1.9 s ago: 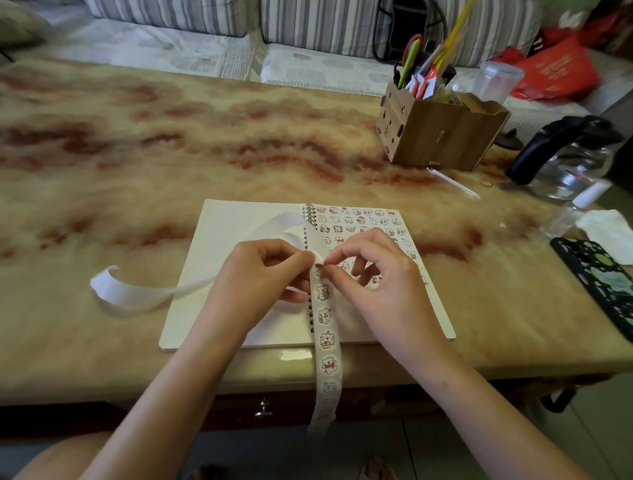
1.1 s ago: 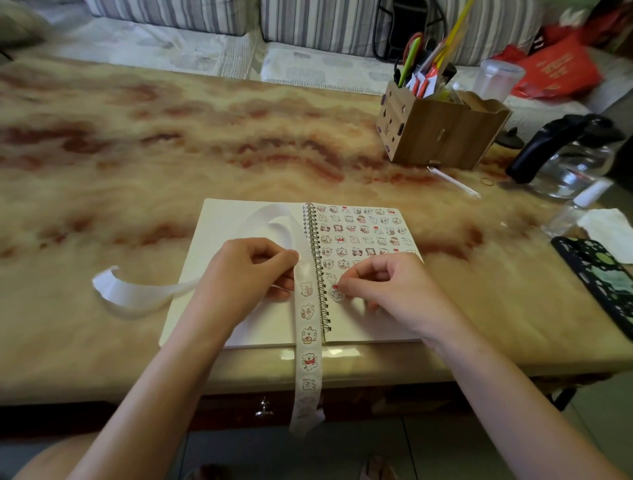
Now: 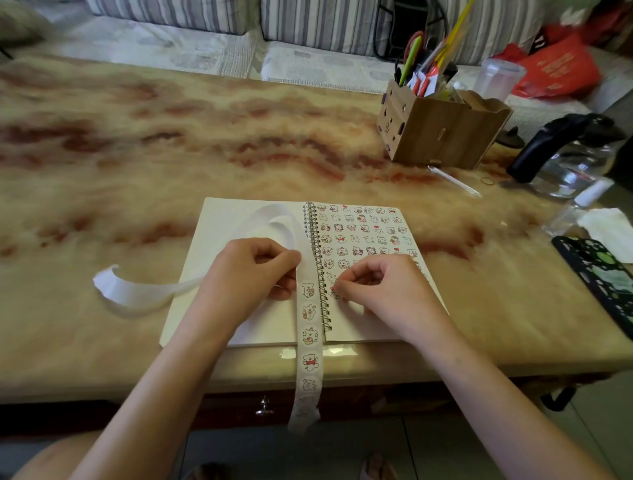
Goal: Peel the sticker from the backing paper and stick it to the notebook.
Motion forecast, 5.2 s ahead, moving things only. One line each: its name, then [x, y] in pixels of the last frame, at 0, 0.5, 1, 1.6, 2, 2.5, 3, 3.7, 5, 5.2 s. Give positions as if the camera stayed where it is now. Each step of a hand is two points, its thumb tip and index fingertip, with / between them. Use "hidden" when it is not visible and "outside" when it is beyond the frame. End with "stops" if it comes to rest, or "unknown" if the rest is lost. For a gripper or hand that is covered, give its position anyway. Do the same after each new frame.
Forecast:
long white sticker backing strip: [307, 260] [307, 260] [308, 256] [314, 248] [318, 246] [324, 245] [323, 249] [311, 258] stops
small cartoon sticker: [308, 290] [308, 290] [309, 286] [316, 268] [322, 265] [324, 263] [323, 267] [354, 282] [350, 293] [349, 293]
small round cartoon sticker: [309, 312] [309, 312] [309, 309] [317, 291] [324, 288] [328, 286] [325, 290] [315, 289] stops
cartoon cat sticker: [310, 336] [310, 336] [310, 333] [319, 316] [327, 312] [333, 308] [328, 313] [319, 312] stops
cartoon sticker with red bow: [310, 361] [310, 362] [309, 359] [319, 342] [329, 337] [339, 333] [332, 338] [324, 335] stops
pale outlined cartoon sticker: [309, 385] [309, 385] [308, 382] [319, 365] [331, 361] [344, 357] [336, 362] [328, 360] stops
pale round cartoon sticker: [307, 402] [307, 402] [306, 400] [317, 387] [331, 383] [346, 380] [337, 384] [329, 382] stops
left hand: [297, 255]/[299, 270] [297, 256]/[299, 269] [298, 250]/[303, 264] [301, 230]/[308, 243] [309, 231]/[316, 254] [317, 243]/[323, 256] [316, 247]/[323, 260] [301, 249]/[306, 263] stops
right hand: [331, 286]/[334, 289] [335, 284]/[347, 273] [341, 275]/[345, 273] [318, 269]/[324, 252] [320, 264]/[326, 251] [327, 258]/[326, 253] [324, 263]/[327, 263] [350, 278]/[354, 278] [342, 286]/[349, 289] [342, 286]/[351, 288]

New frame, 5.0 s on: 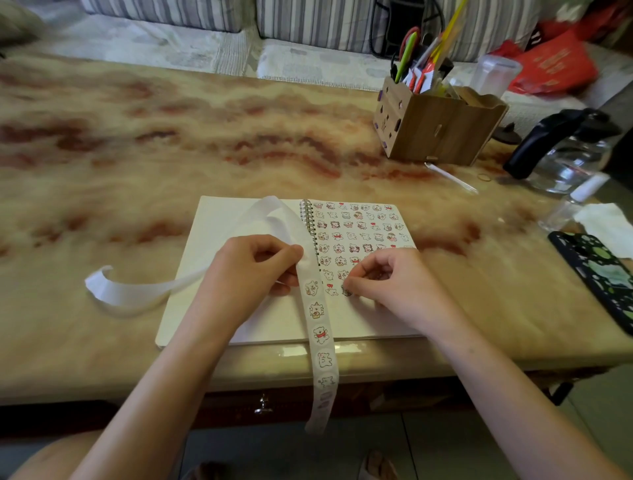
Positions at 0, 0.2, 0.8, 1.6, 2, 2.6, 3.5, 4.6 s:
long white sticker backing strip: [308, 257] [308, 258] [308, 256] [313, 246] [321, 248] [321, 250] [314, 259] [314, 260]
small round cartoon sticker: [313, 288] [312, 288] [312, 288] [319, 270] [323, 268] [323, 269] [365, 287] [364, 290]
cartoon cat sticker: [316, 311] [316, 310] [316, 311] [324, 293] [328, 291] [327, 290] [322, 293] [321, 293]
cartoon sticker with red bow: [320, 335] [320, 334] [321, 335] [330, 317] [333, 315] [332, 313] [327, 315] [327, 316]
pale outlined cartoon sticker: [324, 359] [325, 360] [325, 361] [336, 341] stops
pale round cartoon sticker: [325, 381] [326, 381] [326, 382] [339, 365] stops
left hand: [297, 248]/[302, 262] [297, 248]/[302, 262] [299, 248]/[304, 262] [303, 228]/[311, 248] [319, 250]/[323, 259] [314, 250]/[318, 262] [306, 252]/[308, 265] [305, 255]/[308, 267]
right hand: [340, 283]/[347, 286] [339, 284]/[348, 285] [336, 287]/[354, 271] [319, 270]/[324, 258] [324, 266]/[327, 256] [324, 265]/[328, 264] [360, 280]/[362, 281] [357, 286]/[364, 287]

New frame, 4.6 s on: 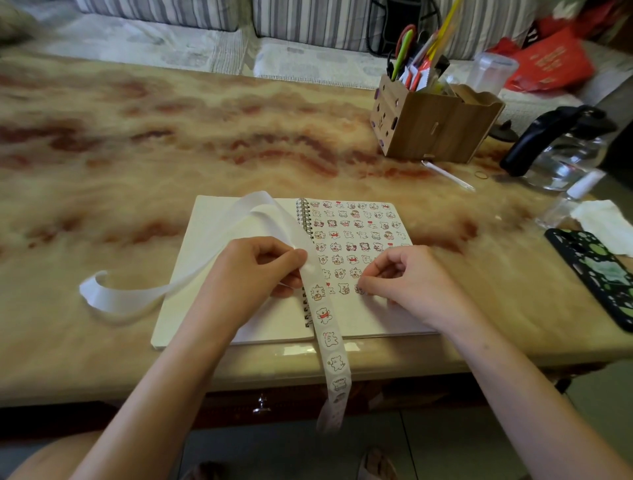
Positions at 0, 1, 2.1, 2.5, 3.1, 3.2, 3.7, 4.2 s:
long white sticker backing strip: [311, 259] [312, 257] [321, 248] [321, 249] [314, 255] [314, 257] stops
cartoon cat sticker: [318, 292] [318, 290] [324, 266] [324, 269] [342, 260] [362, 270] [382, 278] [380, 286]
cartoon sticker with red bow: [323, 315] [324, 312] [330, 287] [329, 291] [321, 287] stops
pale outlined cartoon sticker: [330, 338] [330, 336] [336, 311] [336, 312] [328, 310] stops
pale round cartoon sticker: [335, 363] [335, 360] [342, 335] [344, 335] [335, 334] stops
left hand: [302, 254]/[305, 266] [303, 250]/[306, 262] [321, 249]/[324, 258] [321, 253]/[322, 265] [309, 251]/[310, 265] [309, 253]/[310, 268] stops
right hand: [354, 285]/[361, 286] [362, 272]/[370, 265] [326, 268]/[328, 256] [324, 268]/[328, 262] [345, 263]/[347, 259] [362, 268]/[362, 267] [380, 272]/[381, 274] [375, 281]/[378, 283]

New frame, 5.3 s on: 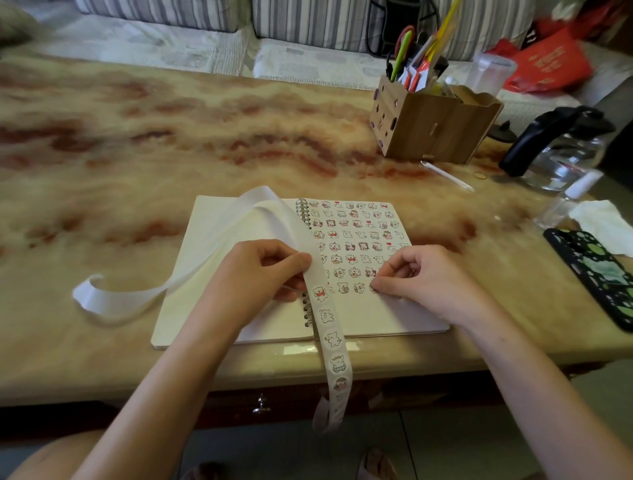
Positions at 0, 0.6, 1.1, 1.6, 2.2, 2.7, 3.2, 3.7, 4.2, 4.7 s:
long white sticker backing strip: [315, 261] [315, 262] [314, 258] [315, 249] [319, 250] [320, 249] [322, 250] [320, 253] [316, 256] [314, 257]
cartoon sticker with red bow: [320, 294] [320, 293] [320, 288] [320, 276] [322, 271] [324, 269] [326, 268] [325, 271] [346, 250] [398, 270]
pale outlined cartoon sticker: [326, 316] [327, 315] [326, 311] [327, 298] [328, 293] [328, 291] [331, 292] [332, 292] [323, 289] [321, 290]
pale round cartoon sticker: [333, 339] [333, 339] [331, 335] [333, 322] [335, 316] [333, 315] [337, 315] [339, 315] [329, 310] [327, 312]
left hand: [307, 258]/[309, 271] [307, 257]/[308, 269] [309, 252]/[310, 266] [307, 236]/[314, 254] [317, 252]/[325, 269] [318, 251]/[326, 264] [323, 252]/[329, 264] [318, 253]/[322, 268] [310, 250]/[314, 267] [307, 251]/[311, 268]
right hand: [365, 283]/[375, 278] [374, 281]/[386, 269] [367, 256]/[372, 263] [323, 276]/[332, 260] [326, 268]/[324, 258] [327, 265]/[326, 260] [324, 269]/[328, 261] [323, 269]/[326, 266] [346, 248]/[349, 244] [395, 267]/[396, 267]

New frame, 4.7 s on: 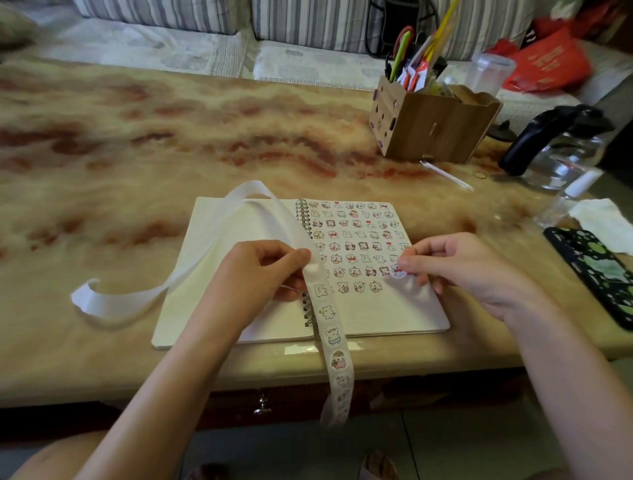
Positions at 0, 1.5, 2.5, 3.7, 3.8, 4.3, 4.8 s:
long white sticker backing strip: [314, 257] [314, 260] [314, 260] [321, 249] [323, 250] [325, 251] [321, 257]
cartoon sticker with red bow: [398, 269] [394, 287] stops
pale outlined cartoon sticker: [320, 290] [320, 291] [320, 293] [327, 270] [328, 270] [329, 271] [352, 251]
pale round cartoon sticker: [327, 312] [326, 313] [326, 315] [334, 292] stops
left hand: [307, 251]/[311, 268] [306, 253]/[311, 269] [305, 254]/[310, 271] [316, 236]/[322, 262] [323, 247]/[326, 266] [323, 251]/[325, 266] [314, 251]/[316, 267]
right hand: [395, 266]/[396, 267] [388, 285]/[392, 283] [392, 279]/[399, 271] [328, 269]/[327, 256] [330, 267]/[329, 256] [329, 267]/[330, 261] [352, 248]/[355, 245]

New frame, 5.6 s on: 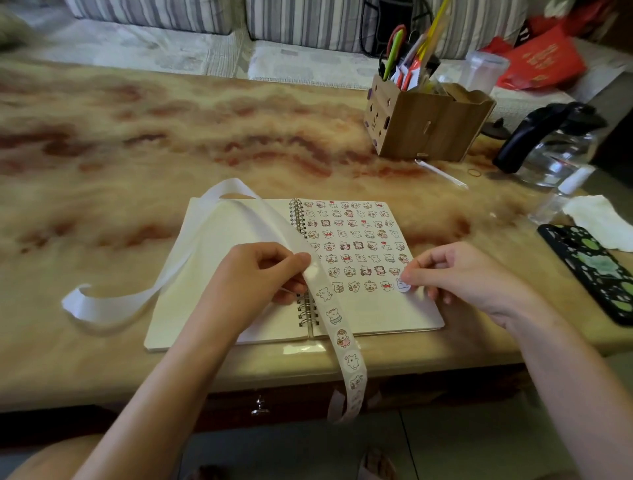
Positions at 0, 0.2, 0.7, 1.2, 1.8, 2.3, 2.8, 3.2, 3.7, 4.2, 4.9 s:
long white sticker backing strip: [314, 261] [313, 261] [313, 262] [314, 263] [313, 263] [315, 259] [317, 253] [326, 256] [328, 257] [323, 262] [316, 264]
pale round cartoon sticker: [325, 294] [325, 294] [325, 294] [325, 295] [324, 296] [326, 290] [326, 280] [331, 276] [331, 277] [334, 268] [422, 284]
left hand: [307, 255]/[308, 274] [307, 255]/[308, 273] [308, 256]/[307, 274] [309, 257]/[308, 275] [307, 257]/[306, 277] [309, 250]/[309, 268] [309, 238]/[314, 257] [325, 258]/[325, 273] [325, 260]/[327, 273] [319, 255]/[319, 273] [309, 259]/[309, 275]
right hand: [398, 279]/[399, 281] [398, 279]/[400, 283] [399, 279]/[401, 282] [397, 282]/[413, 270] [394, 276]/[412, 271] [394, 238]/[395, 244] [327, 285]/[330, 269] [333, 276]/[332, 262] [332, 275]/[331, 268] [335, 264]/[340, 264] [419, 279]/[418, 280]

